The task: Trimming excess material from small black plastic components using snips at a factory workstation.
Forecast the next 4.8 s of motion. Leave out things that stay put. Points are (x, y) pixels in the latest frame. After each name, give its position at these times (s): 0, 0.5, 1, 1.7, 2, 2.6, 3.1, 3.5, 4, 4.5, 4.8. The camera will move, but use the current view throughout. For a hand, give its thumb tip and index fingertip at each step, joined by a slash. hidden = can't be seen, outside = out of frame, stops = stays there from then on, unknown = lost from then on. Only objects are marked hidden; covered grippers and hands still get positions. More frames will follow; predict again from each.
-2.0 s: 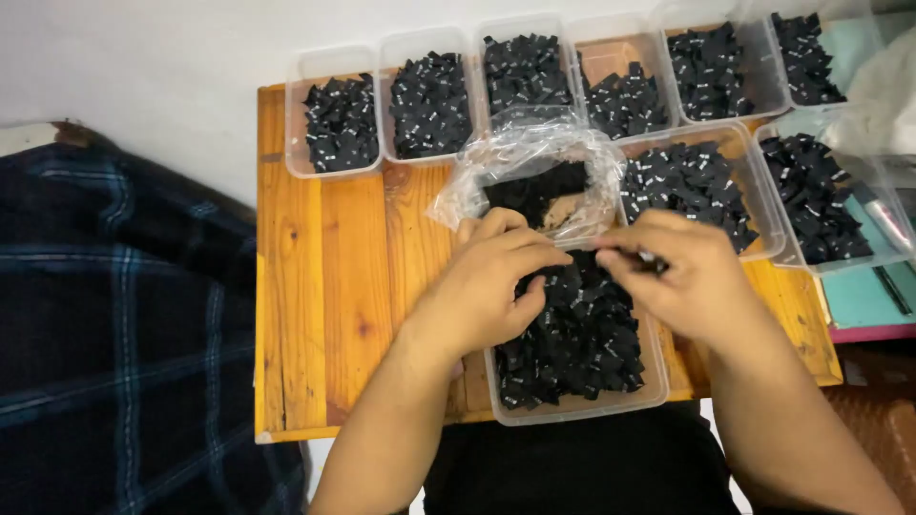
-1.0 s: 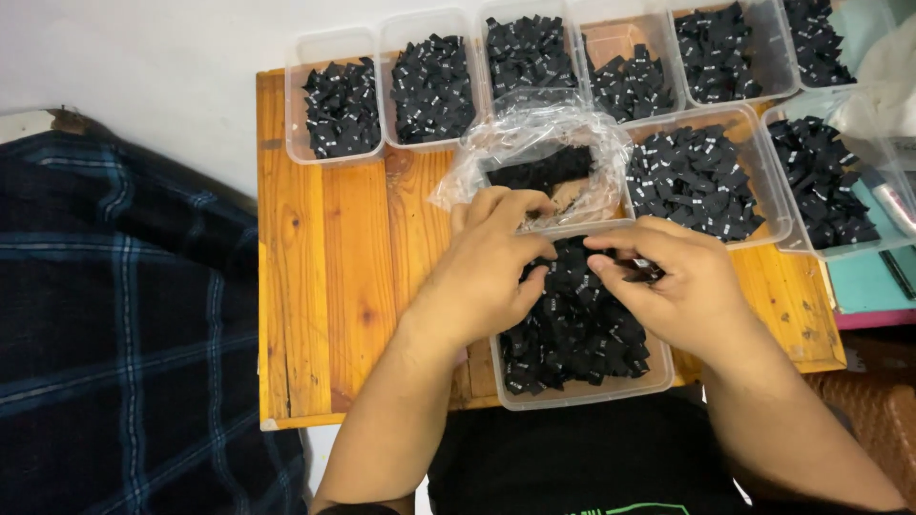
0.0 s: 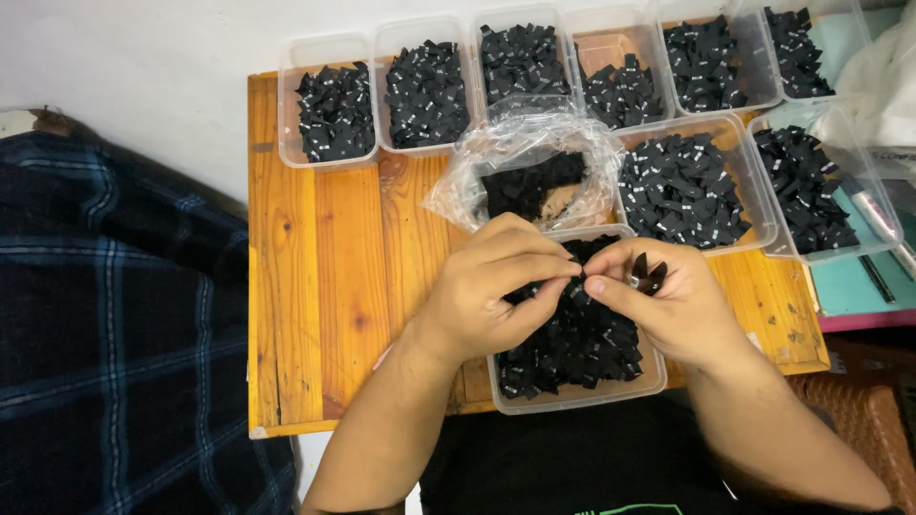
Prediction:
black thread snips: (647, 279) (656, 271) (712, 255) (698, 285) (616, 318) (648, 271) (652, 265) (639, 261) (631, 255) (630, 251) (623, 249)
small black fabric label: hidden hidden hidden hidden hidden (577, 267) (579, 267) (571, 263) (557, 253) (560, 247) (558, 245)
left hand: (571, 270)/(578, 276) (573, 266)/(583, 243) (561, 264)/(569, 248) (552, 297)/(558, 293) (557, 292)/(551, 297) (574, 277)/(577, 257) (572, 268)/(576, 258) (568, 269)/(575, 250) (564, 260)/(566, 234) (547, 251)/(550, 233) (548, 250)/(547, 238)
right hand: (586, 282)/(584, 269) (597, 269)/(593, 263) (649, 242)/(650, 238) (639, 277)/(635, 263) (622, 319)/(580, 290) (588, 274)/(588, 267) (588, 266)/(588, 260) (583, 255)/(588, 255) (575, 249)/(577, 249) (569, 249)/(571, 244) (564, 246)/(570, 243)

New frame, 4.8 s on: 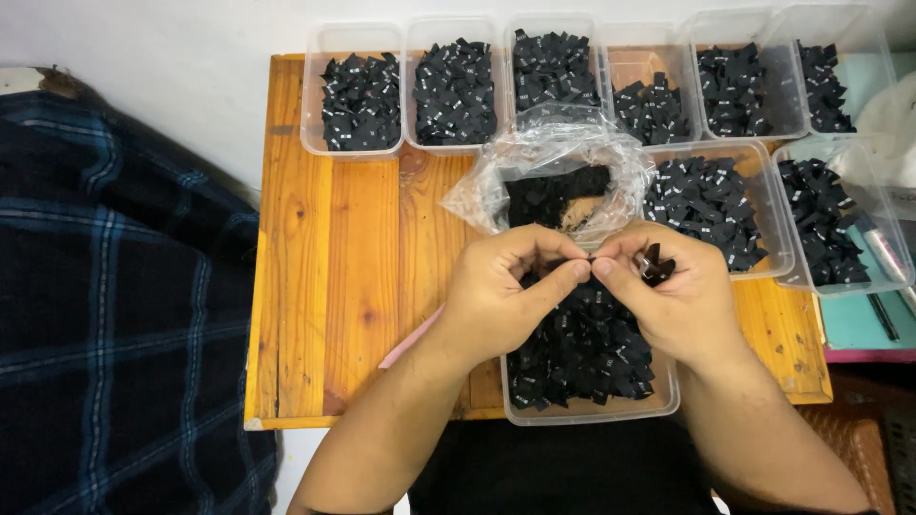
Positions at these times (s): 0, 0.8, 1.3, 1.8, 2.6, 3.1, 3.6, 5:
black thread snips: (654, 267) (609, 255) (590, 254) (587, 258) (586, 258) (585, 257) (581, 254) (598, 214)
small black fabric label: (590, 257) (567, 234) (566, 233) (572, 244) (576, 247) (574, 248) (571, 244) (565, 205)
left hand: (582, 263)/(582, 250) (563, 244)/(565, 232) (562, 239)/(565, 230) (572, 247)/(575, 236) (573, 251)/(577, 240) (572, 250)/(577, 239) (570, 246)/(572, 237) (562, 213)/(563, 198)
right hand: (593, 259)/(599, 257) (618, 264)/(582, 255) (596, 265)/(573, 264) (589, 262)/(571, 270) (589, 263)/(580, 282) (588, 260)/(583, 287) (586, 256)/(579, 281) (612, 206)/(601, 269)

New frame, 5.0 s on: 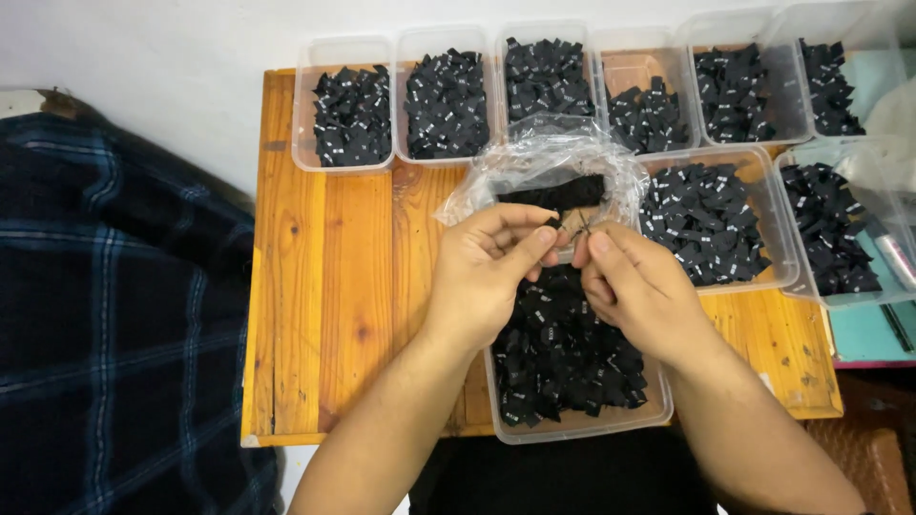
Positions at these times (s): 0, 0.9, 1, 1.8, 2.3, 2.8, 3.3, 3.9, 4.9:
black thread snips: (587, 232) (622, 252) (626, 246) (632, 245) (635, 239) (580, 256) (578, 261) stops
small black fabric label: (554, 222) (559, 232) (562, 235) (582, 247) (581, 248) (564, 244) (566, 249) stops
left hand: (550, 231)/(552, 214) (559, 236)/(554, 202) (565, 240)/(562, 211) (583, 253)/(585, 238) (576, 248)/(577, 237) (559, 238)/(561, 237) (565, 244)/(569, 243) (566, 248)/(571, 244) (564, 251)/(567, 251)
right hand: (601, 223)/(591, 288) (579, 262)/(582, 245) (587, 255)/(587, 239) (600, 246)/(593, 238) (608, 246)/(589, 237) (589, 260)/(573, 293) stops

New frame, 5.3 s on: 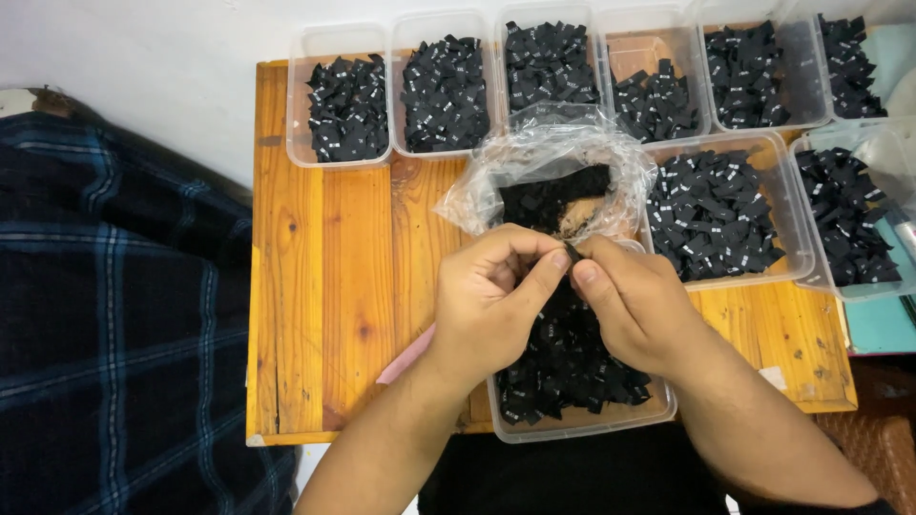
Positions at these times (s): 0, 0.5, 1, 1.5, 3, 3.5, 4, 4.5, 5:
black thread snips: (575, 256) (565, 248) (616, 224) (618, 229) (655, 49) (650, 68) (718, 216) (584, 346) (582, 328)
small black fabric label: (567, 249) (557, 241) (556, 234) (567, 244) (600, 65) hidden hidden hidden hidden
left hand: (565, 252)/(568, 252) (553, 239)/(557, 241) (544, 237)/(553, 223) (555, 247)/(565, 224) (489, 227)/(491, 206) (477, 219)/(475, 199) (511, 271)/(532, 278) (508, 337)/(507, 330) (504, 327)/(505, 320)
right hand: (584, 258)/(572, 288) (572, 245)/(568, 292) (598, 238)/(582, 251) (589, 237)/(582, 240) (621, 58)/(622, 74) (624, 83)/(605, 81) (665, 215)/(656, 206) (586, 354)/(557, 325) (581, 336)/(564, 311)

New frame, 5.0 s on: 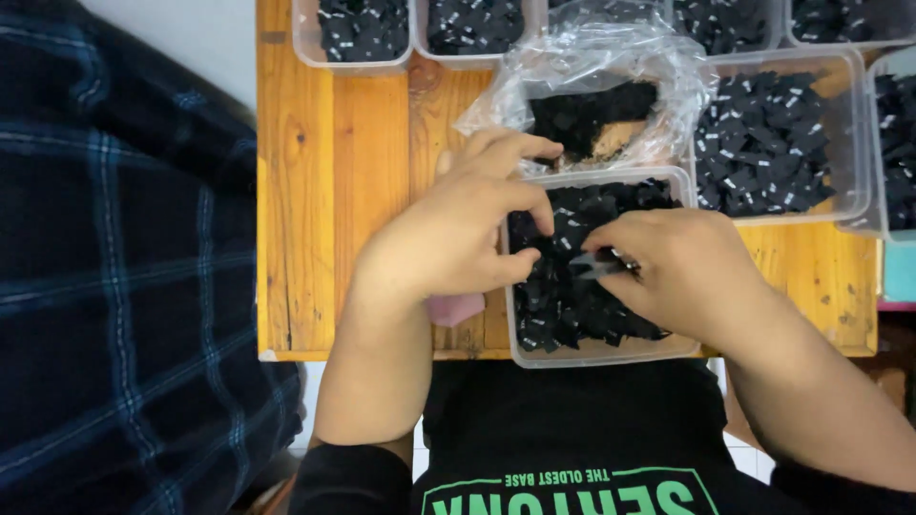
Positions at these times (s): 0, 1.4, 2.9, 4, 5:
black thread snips: (608, 263) (716, 172) (651, 162) (632, 181) (632, 189)
small black fabric label: hidden (621, 152) (612, 135) (630, 152) (629, 170)
left hand: (533, 252)/(535, 244) (619, 157)/(621, 124) (605, 140)/(610, 117) (623, 146)/(633, 151) (624, 164)/(635, 171)
right hand: (606, 271)/(591, 244) (632, 168)/(643, 130) (666, 168)/(612, 169) (635, 184)/(618, 209) (638, 192)/(618, 216)

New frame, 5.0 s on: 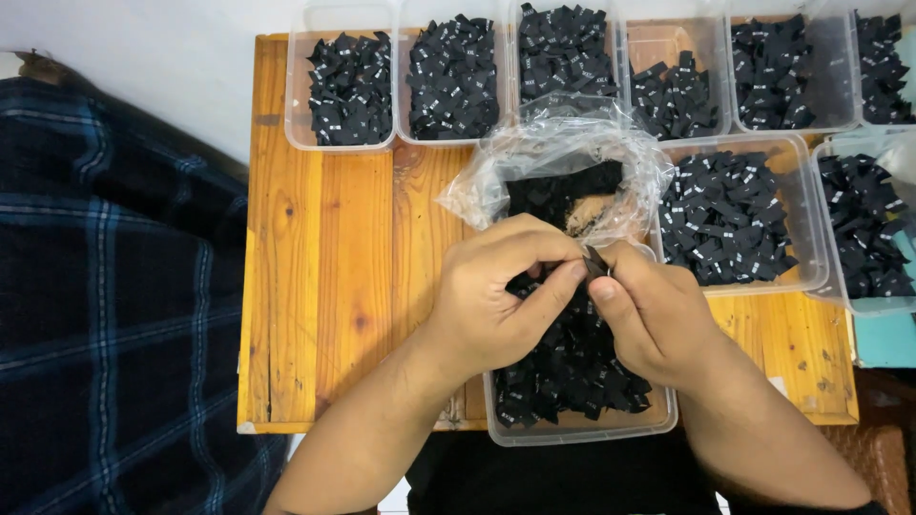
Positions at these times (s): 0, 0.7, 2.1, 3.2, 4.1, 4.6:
black thread snips: (598, 266) (592, 257) (617, 207) (645, 231) (675, 199) (643, 214)
small black fabric label: (585, 262) (584, 246) (577, 228) (581, 231) (604, 217) (578, 235)
left hand: (580, 256)/(591, 263) (581, 247)/(587, 261) (561, 234)/(575, 226) (566, 240)/(570, 221) (564, 231)/(569, 215) (560, 227)/(561, 226)
right hand: (603, 271)/(587, 290) (597, 269)/(591, 289) (618, 209)/(606, 269) (598, 237)/(589, 214) (627, 219)/(616, 218) (601, 234)/(591, 232)

